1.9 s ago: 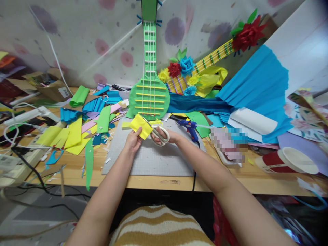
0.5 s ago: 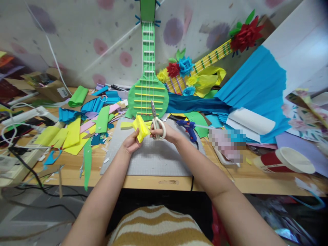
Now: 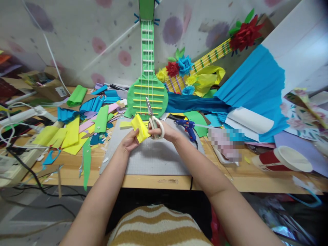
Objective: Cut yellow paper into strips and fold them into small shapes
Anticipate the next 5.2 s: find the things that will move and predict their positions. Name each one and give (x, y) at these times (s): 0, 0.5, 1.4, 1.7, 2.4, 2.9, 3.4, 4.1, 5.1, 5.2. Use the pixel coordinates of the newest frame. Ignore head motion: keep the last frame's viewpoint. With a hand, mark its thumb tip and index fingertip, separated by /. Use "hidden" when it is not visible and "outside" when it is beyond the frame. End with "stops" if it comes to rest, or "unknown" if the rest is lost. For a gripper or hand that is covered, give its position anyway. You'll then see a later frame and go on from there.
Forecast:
white-handled scissors: (154, 123) (153, 124) (156, 123) (155, 123) (158, 124) (167, 132) (171, 132) (179, 135) stops
stack of yellow paper rectangles: (140, 128) (139, 129) (140, 128) (139, 129) (142, 127) (136, 125) (130, 126) (156, 124) (167, 122) (167, 122)
long narrow yellow paper strip: (126, 124) (126, 124) (126, 124) (126, 124) (126, 124) (126, 124) (126, 124) (126, 124) (126, 124) (142, 122)
left hand: (141, 126)/(144, 125) (141, 127)/(143, 128) (140, 129)/(141, 128) (140, 130)/(140, 128) (142, 128)/(142, 126) (138, 125)/(137, 123) (131, 126)/(130, 122) (158, 123)/(157, 123) (126, 125)/(125, 126) (134, 125)/(134, 123)
right hand: (148, 133)/(149, 129) (147, 134)/(149, 130) (150, 135)/(150, 129) (149, 136)/(150, 130) (154, 134)/(156, 129) (170, 136)/(173, 131) (172, 137)/(176, 131) (160, 126)/(166, 121) (171, 127)/(175, 122) (171, 127)/(175, 123)

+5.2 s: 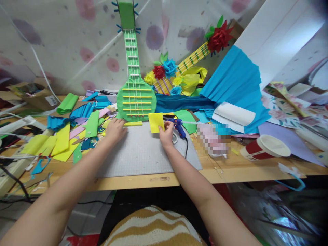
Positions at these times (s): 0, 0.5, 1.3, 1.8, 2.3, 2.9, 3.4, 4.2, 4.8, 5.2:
stack of yellow paper rectangles: (156, 122) (142, 132) (131, 132) (117, 130) (117, 130) (119, 130) (116, 129) (112, 130) stops
small yellow paper piece: hidden hidden hidden hidden hidden (123, 122) (139, 135) stops
long narrow yellow paper strip: (131, 124) (106, 133) (93, 134) stops
left hand: (125, 128)/(125, 125) (108, 134)/(110, 137) (121, 125)/(119, 126) (113, 130)/(108, 123) (113, 129)/(109, 122) (111, 126)/(106, 121) (118, 125)/(116, 123) (136, 136)/(136, 133) (134, 134)/(130, 127) (134, 134)/(130, 128)
right hand: (160, 127)/(165, 122) (147, 134)/(150, 128) (138, 129)/(135, 123) (125, 127)/(124, 124) (125, 129)/(126, 129) (129, 121)/(129, 122) (146, 136)/(146, 136) (147, 136)/(146, 130) (146, 132)/(148, 126) (147, 131)/(147, 127)

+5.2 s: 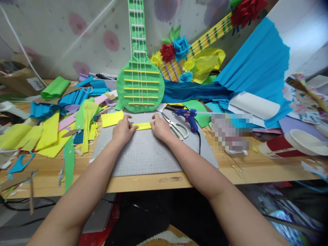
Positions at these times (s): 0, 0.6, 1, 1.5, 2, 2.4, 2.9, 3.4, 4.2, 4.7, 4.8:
small yellow paper piece: (142, 126) (143, 124) (148, 124) (142, 118) (143, 127) stops
left hand: (137, 127)/(132, 119) (138, 123)/(128, 115) (123, 114)/(115, 108) (109, 123)/(109, 119) (138, 132)/(137, 120) (138, 128)/(134, 119) (136, 128)/(131, 119) (136, 128)/(129, 119) (141, 127)/(138, 128) (144, 129)/(138, 127) (143, 130)/(138, 127)
right hand: (152, 123)/(152, 119) (149, 120)/(153, 115) (155, 117)/(157, 114) (152, 123)/(150, 121) (150, 129)/(150, 124) (151, 126)/(153, 117) (152, 129)/(151, 119) (152, 128)/(151, 119) (151, 128)/(148, 126) (147, 130)/(149, 125) (147, 130)/(148, 125)

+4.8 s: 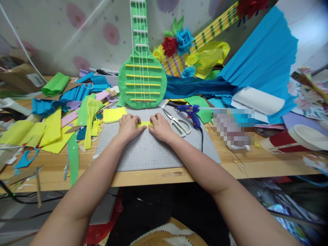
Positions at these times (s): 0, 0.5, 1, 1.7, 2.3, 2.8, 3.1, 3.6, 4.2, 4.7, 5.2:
left hand: (145, 126)/(140, 124) (145, 127)/(140, 124) (144, 126)/(139, 123) (137, 120)/(136, 121) (144, 124)/(142, 128) (143, 125)/(142, 128) (142, 127)/(141, 128) (143, 127)/(142, 128) (144, 126)/(145, 127) (121, 115)/(123, 116) (111, 111)/(113, 117)
right hand: (150, 126)/(150, 121) (156, 124)/(150, 120) (149, 124)/(146, 118) (152, 119)/(148, 118) (145, 124)/(145, 126) (145, 125)/(145, 127) (144, 127)/(145, 128) (147, 123)/(146, 125) (146, 125)/(147, 127) (147, 122)/(149, 122) (148, 128)/(147, 123)

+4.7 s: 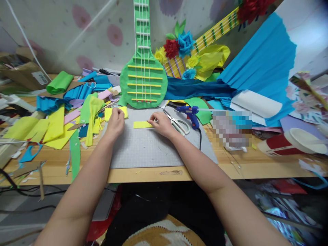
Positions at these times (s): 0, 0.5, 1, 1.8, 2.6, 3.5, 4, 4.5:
left hand: (123, 114)/(124, 115) (113, 110)/(115, 115) (125, 111)/(126, 118) (140, 120)/(138, 115) (142, 128)/(143, 126) (141, 128)/(143, 126) (141, 128)/(143, 126) (145, 126)/(144, 125)

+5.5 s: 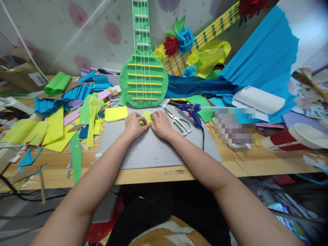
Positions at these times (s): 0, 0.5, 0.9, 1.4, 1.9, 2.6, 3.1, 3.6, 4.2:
left hand: (150, 125)/(147, 124) (141, 129)/(144, 124) (140, 127)/(143, 124) (148, 128)/(146, 127) (149, 125)/(145, 125) (149, 125)/(147, 123) (149, 126)/(146, 125) (149, 127)/(146, 125) (147, 124)/(144, 125)
right hand: (151, 123)/(150, 117) (150, 122)/(149, 116) (156, 122)/(151, 125) stops

